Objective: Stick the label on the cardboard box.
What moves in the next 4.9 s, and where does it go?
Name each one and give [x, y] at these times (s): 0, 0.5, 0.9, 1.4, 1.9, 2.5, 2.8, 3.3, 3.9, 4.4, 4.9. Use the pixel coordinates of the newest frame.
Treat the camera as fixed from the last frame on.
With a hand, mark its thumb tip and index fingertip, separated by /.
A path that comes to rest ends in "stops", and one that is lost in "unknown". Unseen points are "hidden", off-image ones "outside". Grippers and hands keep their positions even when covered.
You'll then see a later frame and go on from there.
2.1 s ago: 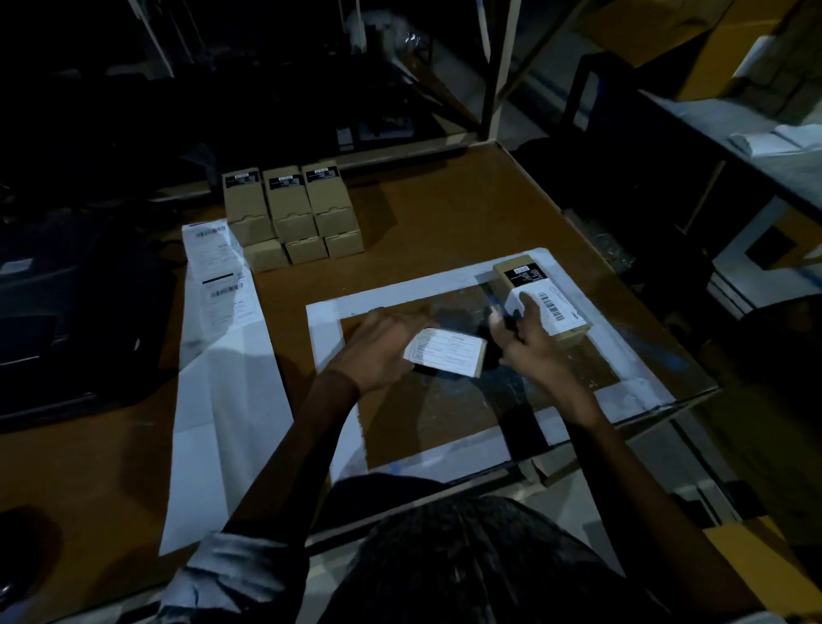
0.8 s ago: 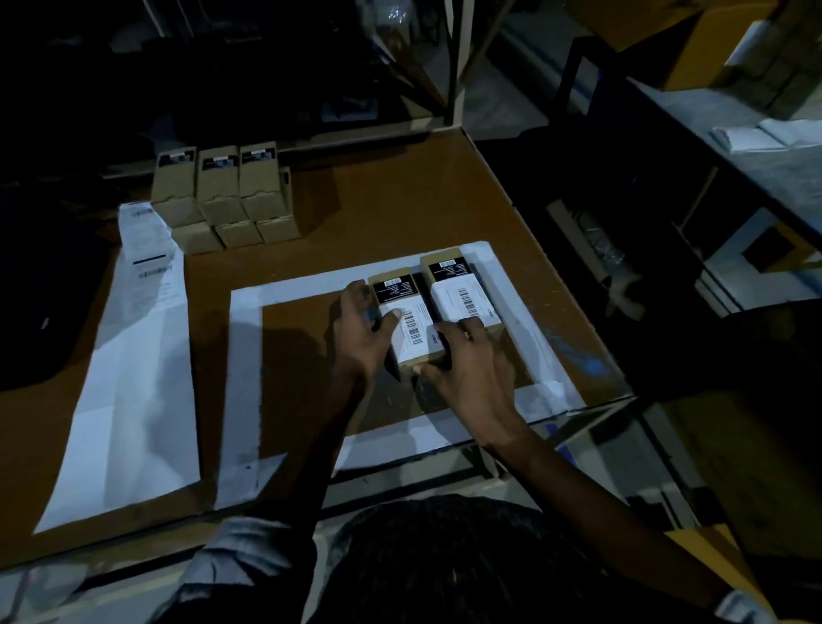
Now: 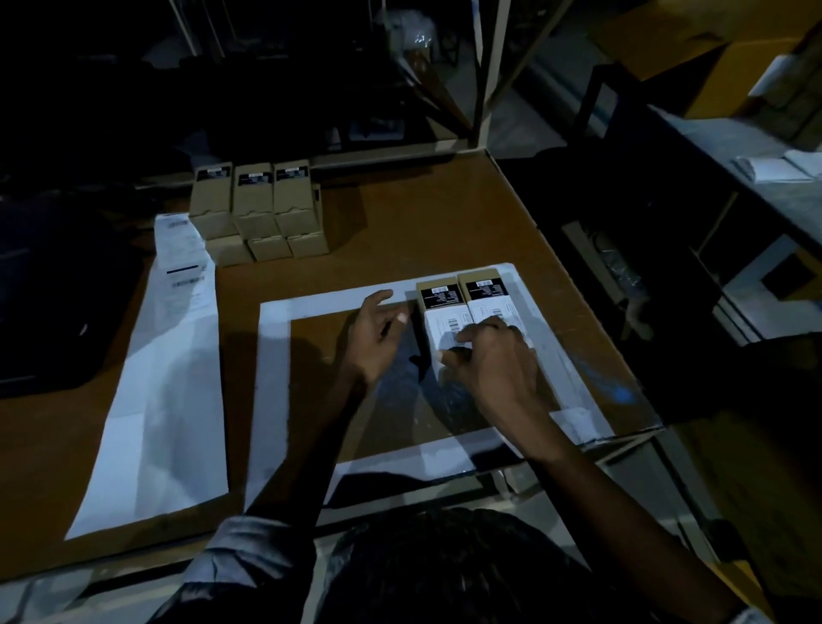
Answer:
cardboard box with black sticker: [294, 197] [294, 197] [289, 189] [290, 198] [324, 294] [328, 368] [323, 368] [353, 364] stops
long white label backing strip: [164, 373] [164, 373] [164, 373] [164, 373] [164, 373] [164, 373] [164, 373] [186, 349] [198, 353] [160, 358] [162, 345]
white barcode shipping label: [187, 289] [187, 289] [187, 289] [187, 289] [187, 289] [187, 289] [187, 289] [187, 289] [187, 289] [166, 300] [178, 302]
left hand: [402, 316]/[392, 293] [265, 272]/[260, 262] [261, 307]/[261, 291] [253, 300]/[256, 286] [254, 246]/[264, 257] [271, 360]/[262, 358] [253, 361]/[252, 363] [177, 361]/[166, 351] [161, 362]/[164, 356] [136, 345]/[130, 325] [135, 335]/[138, 323]
right hand: [444, 351]/[461, 336] [306, 266]/[325, 241] [267, 220]/[296, 200] [273, 217]/[297, 191] [313, 325]/[353, 280] [364, 372]/[360, 311] [334, 351]/[326, 298] [192, 333]/[204, 313] [185, 328]/[189, 329] [142, 347]/[139, 333] [157, 341]/[149, 328]

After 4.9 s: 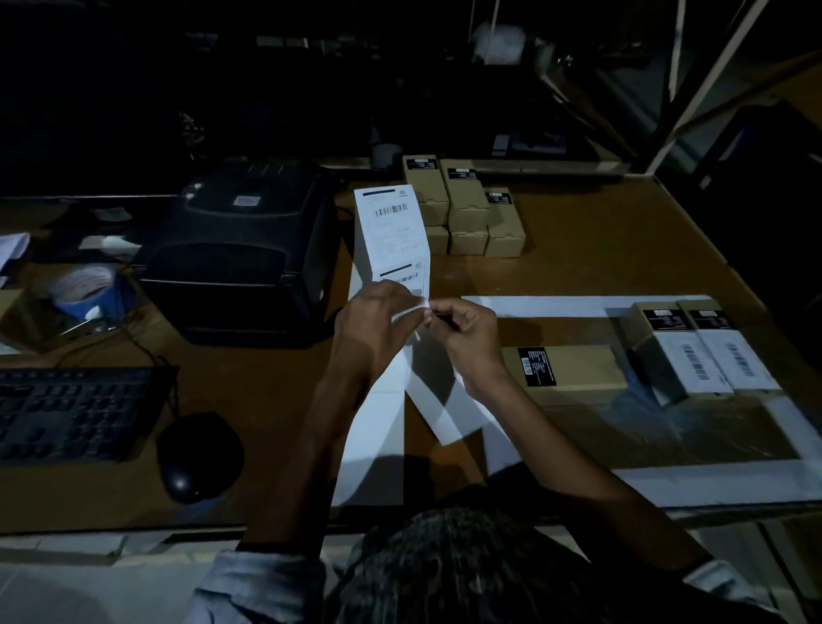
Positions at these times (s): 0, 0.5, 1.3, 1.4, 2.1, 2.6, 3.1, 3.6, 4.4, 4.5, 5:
long white label backing strip: [398, 322] [398, 296] [393, 348] [391, 349] [384, 339] [384, 337] [387, 336] [397, 351] [389, 359] [390, 359] [385, 341]
white barcode shipping label: [402, 283] [401, 245] [402, 345] [400, 344] [392, 332] [396, 330] [399, 323] [408, 320] [361, 286] [353, 282] [351, 258]
left hand: [419, 310]/[413, 299] [422, 265]/[419, 257] [436, 386]/[438, 382] [432, 383]/[434, 380] [423, 368]/[423, 366] [414, 365]/[415, 359] [416, 356]/[417, 357] [404, 322]/[399, 326] [310, 244]/[313, 253] [294, 240]/[297, 249] [311, 237]/[316, 243]
right hand: [424, 319]/[420, 305] [429, 273]/[431, 260] [432, 391]/[431, 381] [429, 390]/[428, 381] [421, 377]/[419, 370] [417, 379]/[414, 366] [422, 375]/[420, 362] [434, 369]/[437, 367] [452, 378]/[441, 375] [456, 382]/[442, 380] [437, 347]/[434, 336]

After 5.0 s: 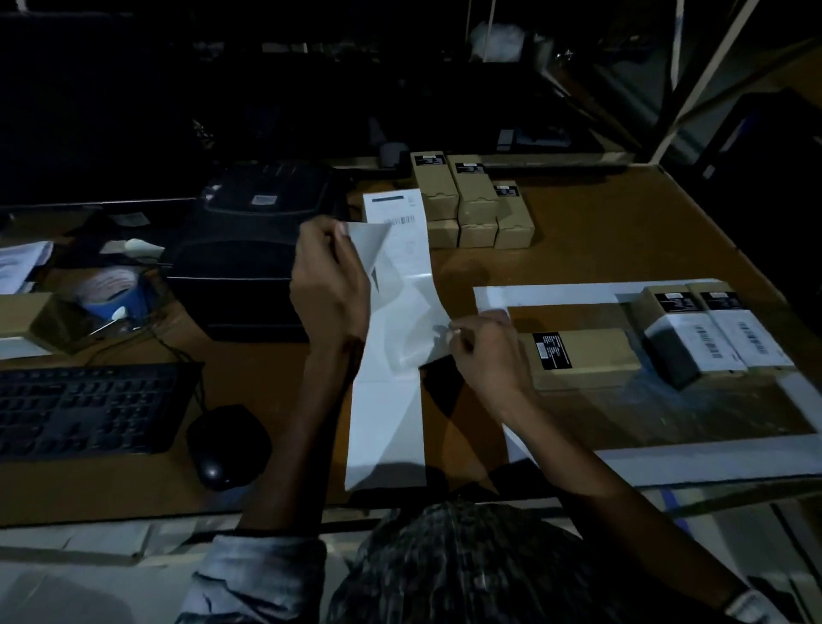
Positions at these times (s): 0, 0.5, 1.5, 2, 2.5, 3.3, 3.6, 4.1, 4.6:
white barcode shipping label: [367, 251] [491, 269] [674, 359] [653, 337] [623, 352] [598, 359] stops
left hand: [334, 228]/[339, 234] [510, 313]/[507, 308] [654, 308]/[636, 322] [642, 286]/[638, 292] [611, 303]/[606, 311] [588, 314]/[580, 319] [593, 316]/[584, 319] [591, 317]/[585, 320] [585, 319]/[573, 322]
right hand: [454, 334]/[450, 324] [563, 296]/[496, 307] [688, 397]/[687, 384] [655, 363]/[661, 361] [628, 376]/[633, 374] [607, 381]/[621, 370] stops

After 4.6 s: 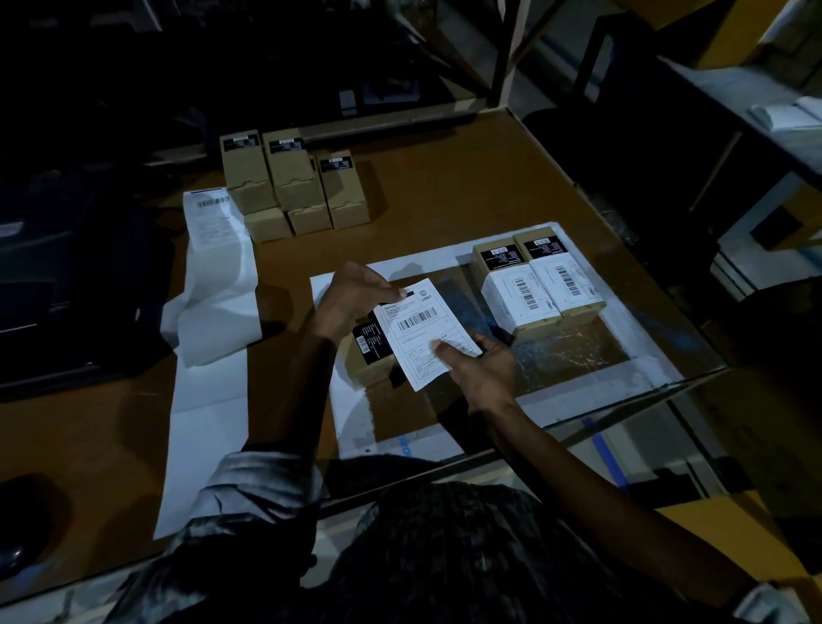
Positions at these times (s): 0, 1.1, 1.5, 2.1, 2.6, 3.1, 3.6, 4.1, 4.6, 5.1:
cardboard box with black sticker: [374, 346] [374, 346] [374, 346] [374, 346] [374, 346] [386, 357] [394, 354] [388, 351] [382, 348] [380, 348]
white barcode shipping label: [425, 333] [425, 331] [425, 333] [426, 333] [424, 332] [424, 333] [423, 337] [418, 335] [410, 335] [403, 319]
left hand: [405, 295]/[397, 300] [403, 295]/[396, 301] [404, 297]/[397, 300] [402, 297]/[393, 301] [410, 309]/[398, 310] [410, 303]/[387, 288] [394, 307]/[352, 285] [379, 309]/[349, 282] [358, 328]/[348, 290] [354, 329]/[350, 292]
right hand: [431, 352]/[443, 342] [434, 345]/[444, 339] [434, 348]/[442, 339] [435, 349]/[444, 339] [433, 350]/[445, 338] [442, 336]/[451, 342] [452, 318]/[465, 306] [435, 320]/[445, 287] [408, 321]/[419, 286] [388, 330]/[397, 295]

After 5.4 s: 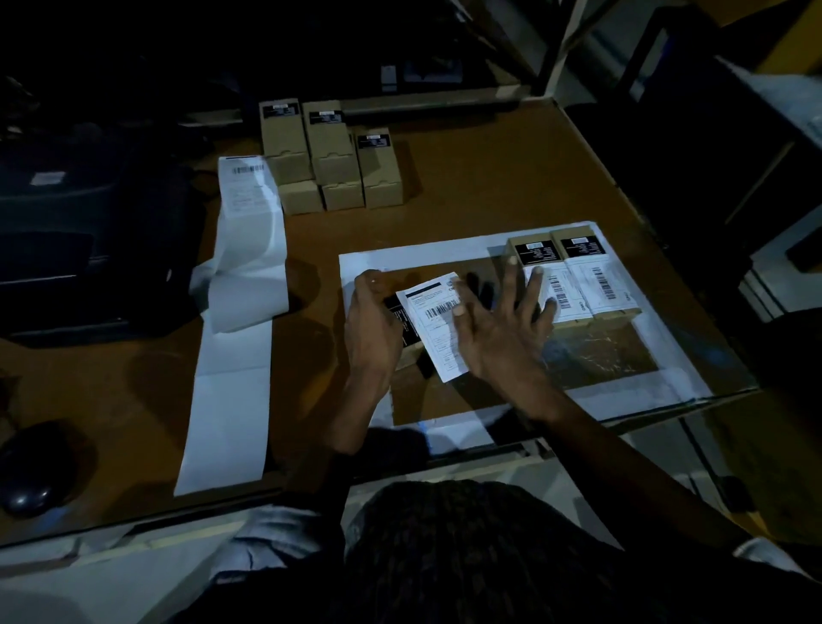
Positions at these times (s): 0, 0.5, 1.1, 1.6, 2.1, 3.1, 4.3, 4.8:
cardboard box with black sticker: [411, 329] [407, 329] [413, 323] [427, 320] stops
left hand: [383, 311]/[380, 273] [378, 311]/[380, 274] [385, 298]/[388, 258] [423, 297]/[424, 292] [426, 297]/[424, 288] [407, 288]/[402, 297] stops
right hand: [456, 300]/[466, 269] [427, 338]/[439, 296] [461, 330]/[492, 290] [452, 312]/[441, 304] [447, 305]/[435, 286] [438, 304]/[435, 289] [450, 288]/[447, 288] [442, 296]/[436, 299]

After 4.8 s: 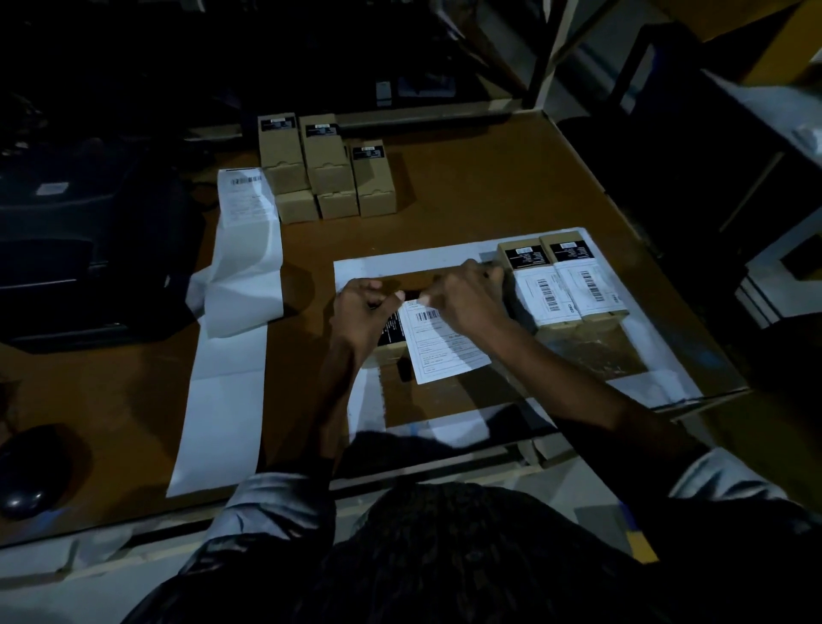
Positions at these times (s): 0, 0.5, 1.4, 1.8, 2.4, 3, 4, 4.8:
cardboard box with black sticker: [419, 329] [430, 331] [430, 331] [427, 326] [426, 306] [425, 287] stops
white barcode shipping label: [442, 340] [443, 337] [440, 335] [437, 330] [435, 309] [430, 280] [424, 272] [431, 278]
left hand: [400, 293]/[397, 307] [403, 299]/[397, 301] [428, 335]/[426, 331] [426, 338]/[423, 325] [426, 269]/[406, 293] [404, 229]/[401, 252] [423, 305]/[433, 261] [412, 305]/[409, 280]
right hand: [433, 300]/[428, 303] [473, 305]/[463, 292] [447, 339]/[443, 325] [446, 333]/[444, 321] [474, 301]/[452, 282] [482, 302]/[456, 266] [442, 298]/[432, 262] [455, 309]/[447, 288]

